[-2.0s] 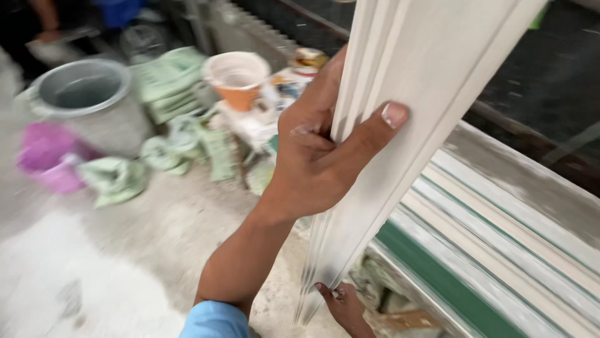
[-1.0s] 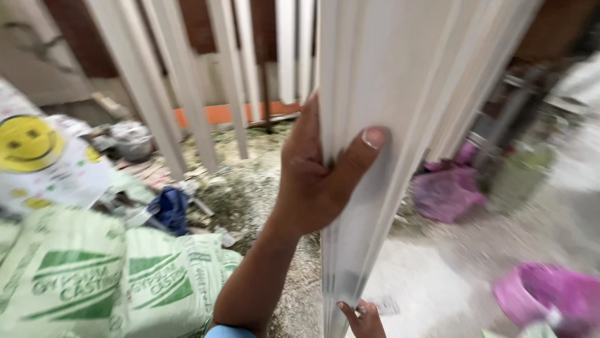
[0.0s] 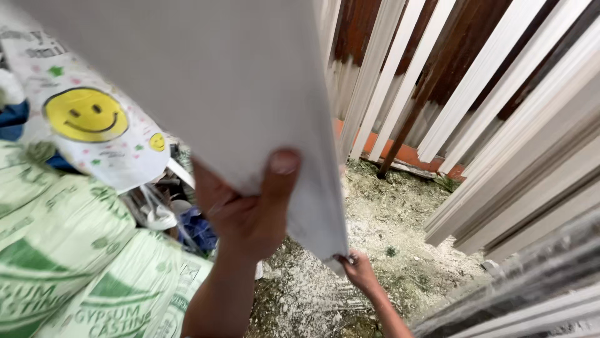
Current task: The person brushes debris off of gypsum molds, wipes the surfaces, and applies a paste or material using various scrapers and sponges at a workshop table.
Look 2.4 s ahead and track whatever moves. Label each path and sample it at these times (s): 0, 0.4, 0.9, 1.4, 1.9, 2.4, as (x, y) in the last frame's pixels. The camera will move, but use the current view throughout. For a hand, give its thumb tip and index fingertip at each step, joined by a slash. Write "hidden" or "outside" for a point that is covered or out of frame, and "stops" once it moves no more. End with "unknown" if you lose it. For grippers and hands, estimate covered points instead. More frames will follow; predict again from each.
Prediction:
long white gypsum cornice strip: (262, 122) (410, 31) (335, 34) (405, 10) outside outside
left hand: (286, 154)/(222, 111) (432, 8)/outside outside outside outside outside
right hand: (336, 258)/(335, 256) (376, 184)/(375, 183) (366, 140)/(361, 140) (378, 131)/(373, 130) (393, 119)/(388, 122) (402, 71)/(397, 74)

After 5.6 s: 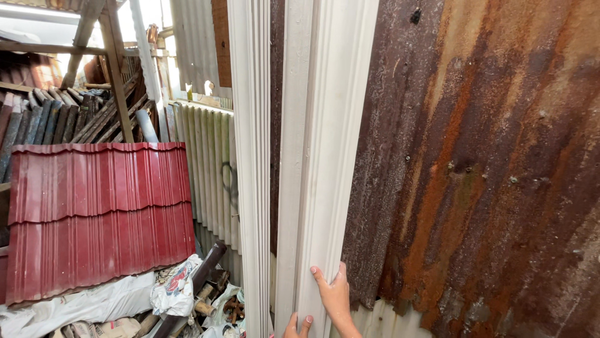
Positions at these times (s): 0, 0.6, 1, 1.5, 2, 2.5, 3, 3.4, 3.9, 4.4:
long white gypsum cornice strip: (333, 150) (326, 199) (326, 199) hidden hidden hidden hidden hidden hidden hidden

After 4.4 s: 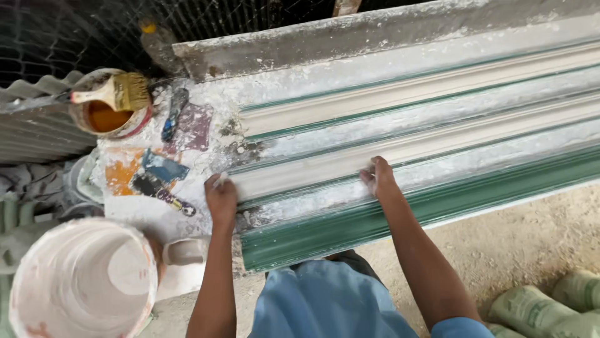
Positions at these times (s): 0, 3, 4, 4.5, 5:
long white gypsum cornice strip: (422, 147) (397, 183) hidden (570, 101) (549, 129)
left hand: (228, 184)/(217, 180) (341, 237)/(339, 227) unknown
right hand: (370, 159)/(371, 162) outside (513, 249)/(499, 244) (501, 245)/(518, 255) (507, 264)/(531, 265)

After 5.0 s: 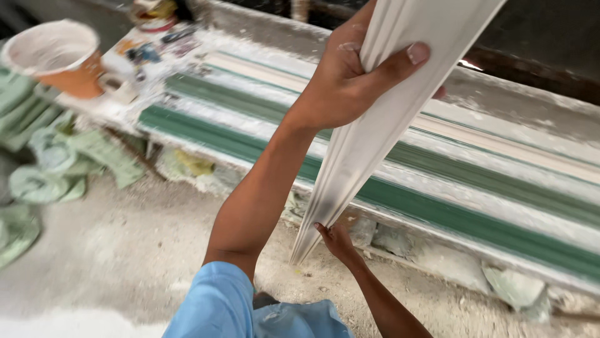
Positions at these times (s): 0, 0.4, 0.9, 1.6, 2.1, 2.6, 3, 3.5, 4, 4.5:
long white gypsum cornice strip: (380, 122) (187, 90) outside hidden hidden hidden hidden hidden hidden hidden
left hand: (426, 55)/(433, 20) outside unknown
right hand: (312, 228)/(332, 243) (224, 234)/(246, 232) (58, 306)/(74, 301) outside outside unknown

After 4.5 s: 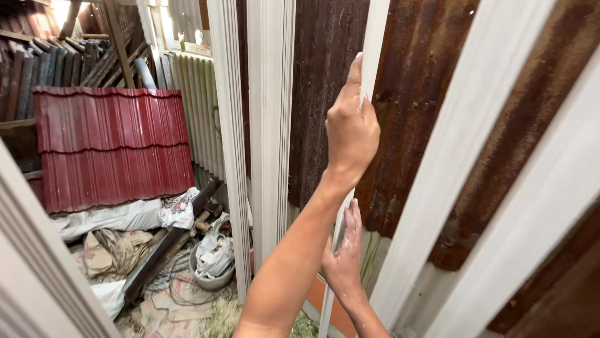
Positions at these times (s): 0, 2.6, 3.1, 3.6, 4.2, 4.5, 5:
long white gypsum cornice strip: (361, 131) (313, 99) (313, 99) hidden hidden hidden hidden

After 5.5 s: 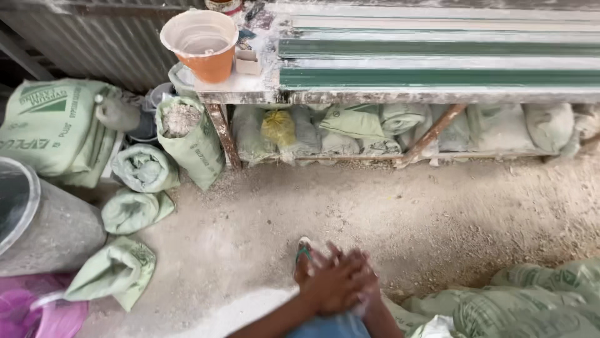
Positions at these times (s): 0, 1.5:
left hand: (359, 284)/(369, 260) (290, 18)/(279, 16)
right hand: (379, 256)/(365, 239) (379, 38)/(381, 39)

